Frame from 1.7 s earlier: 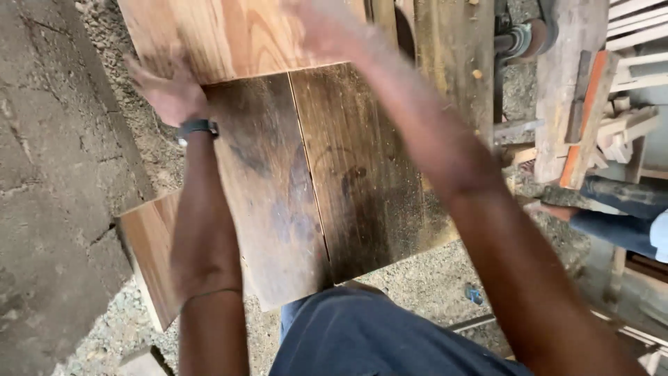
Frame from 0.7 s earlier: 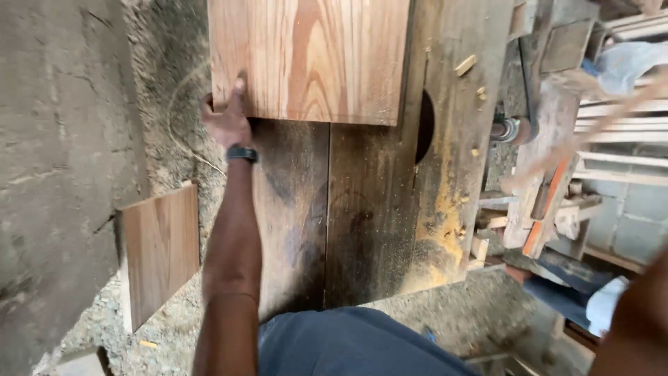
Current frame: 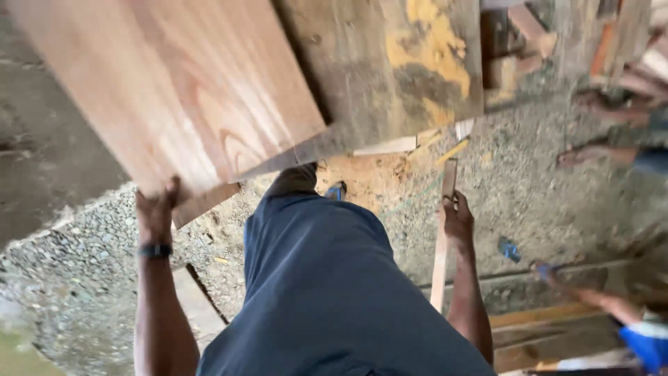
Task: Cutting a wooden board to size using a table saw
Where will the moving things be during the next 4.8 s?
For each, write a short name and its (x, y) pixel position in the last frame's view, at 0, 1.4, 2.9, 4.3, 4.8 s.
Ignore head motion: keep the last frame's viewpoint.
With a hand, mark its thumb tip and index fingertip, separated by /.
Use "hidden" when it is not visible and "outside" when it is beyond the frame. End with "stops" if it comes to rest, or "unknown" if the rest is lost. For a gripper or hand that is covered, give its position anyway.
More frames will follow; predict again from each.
wide wooden board: (183, 84) (330, 184) (294, 119) (296, 123) (295, 127)
thin wooden offcut strip: (444, 235) (412, 192) stops
left hand: (171, 173)/(147, 172) (242, 219)/(231, 219) (256, 157)/(230, 161) (270, 176)/(249, 154) (261, 175)/(243, 153)
right hand: (440, 196)/(448, 186) (372, 241)/(362, 240) (373, 166)/(395, 138) (373, 148)/(389, 123) (375, 147)/(390, 121)

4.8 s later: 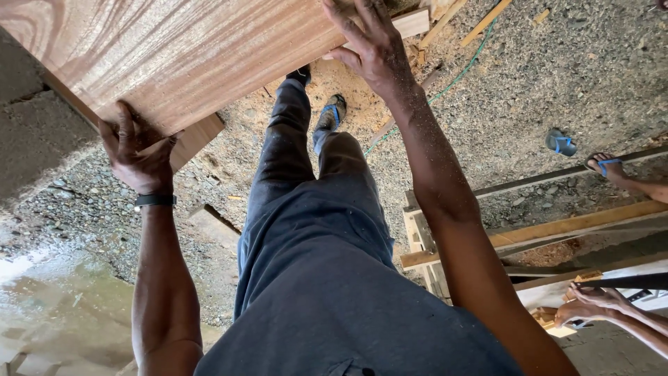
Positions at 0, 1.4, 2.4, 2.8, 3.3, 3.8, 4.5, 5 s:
wide wooden board: (177, 47) (173, 48) (178, 50) (182, 59) (183, 61) (177, 61) (168, 59) (149, 47)
left hand: (176, 126)/(119, 106) (190, 130)/(114, 75) (186, 126)/(107, 66) (184, 122)/(102, 62) (183, 121)/(101, 61) (177, 120)/(96, 60) (173, 114)/(89, 53) (172, 108)/(86, 50)
right hand: (324, 53)/(327, 2) (271, 57)/(220, 52) (270, 54)/(208, 31) (271, 50)/(212, 26) (271, 52)/(211, 25) (263, 23)/(210, 21) (273, 27)/(222, 12) (264, 31)/(201, 7)

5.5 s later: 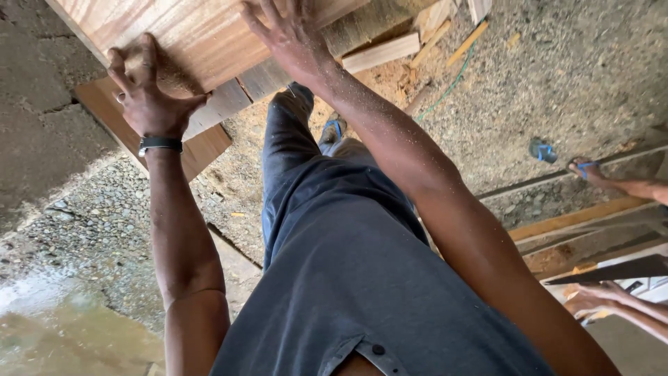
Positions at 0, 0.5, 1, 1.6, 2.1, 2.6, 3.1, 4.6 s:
wide wooden board: (193, 33) outside outside outside outside outside outside outside
left hand: (207, 96)/(141, 36) (204, 95)/(139, 30) (199, 89)/(134, 22) (196, 83)/(128, 16) (194, 80)/(125, 10) (192, 76)/(122, 4) (188, 71)/outside (178, 56)/outside
right hand: (280, 25)/(240, 8) (288, 23)/outside (289, 18)/outside (286, 14)/outside (286, 6)/outside (290, 1)/outside outside outside

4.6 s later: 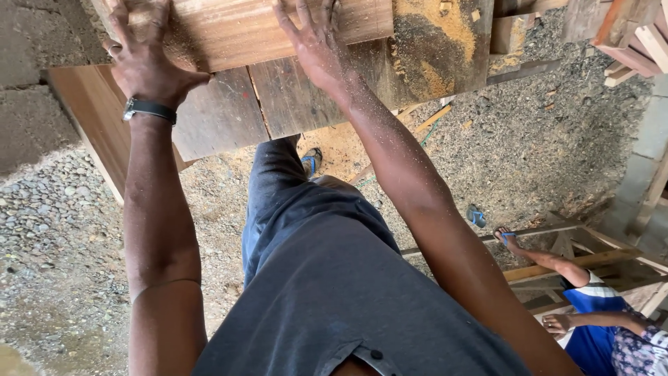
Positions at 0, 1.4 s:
wide wooden board: (240, 27) outside
left hand: (211, 79)/(165, 1) (199, 60)/outside
right hand: (334, 33)/outside outside

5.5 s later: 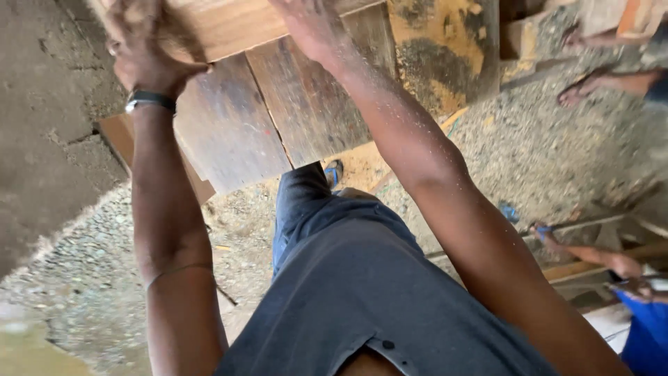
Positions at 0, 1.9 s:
wide wooden board: (224, 23) (240, 10)

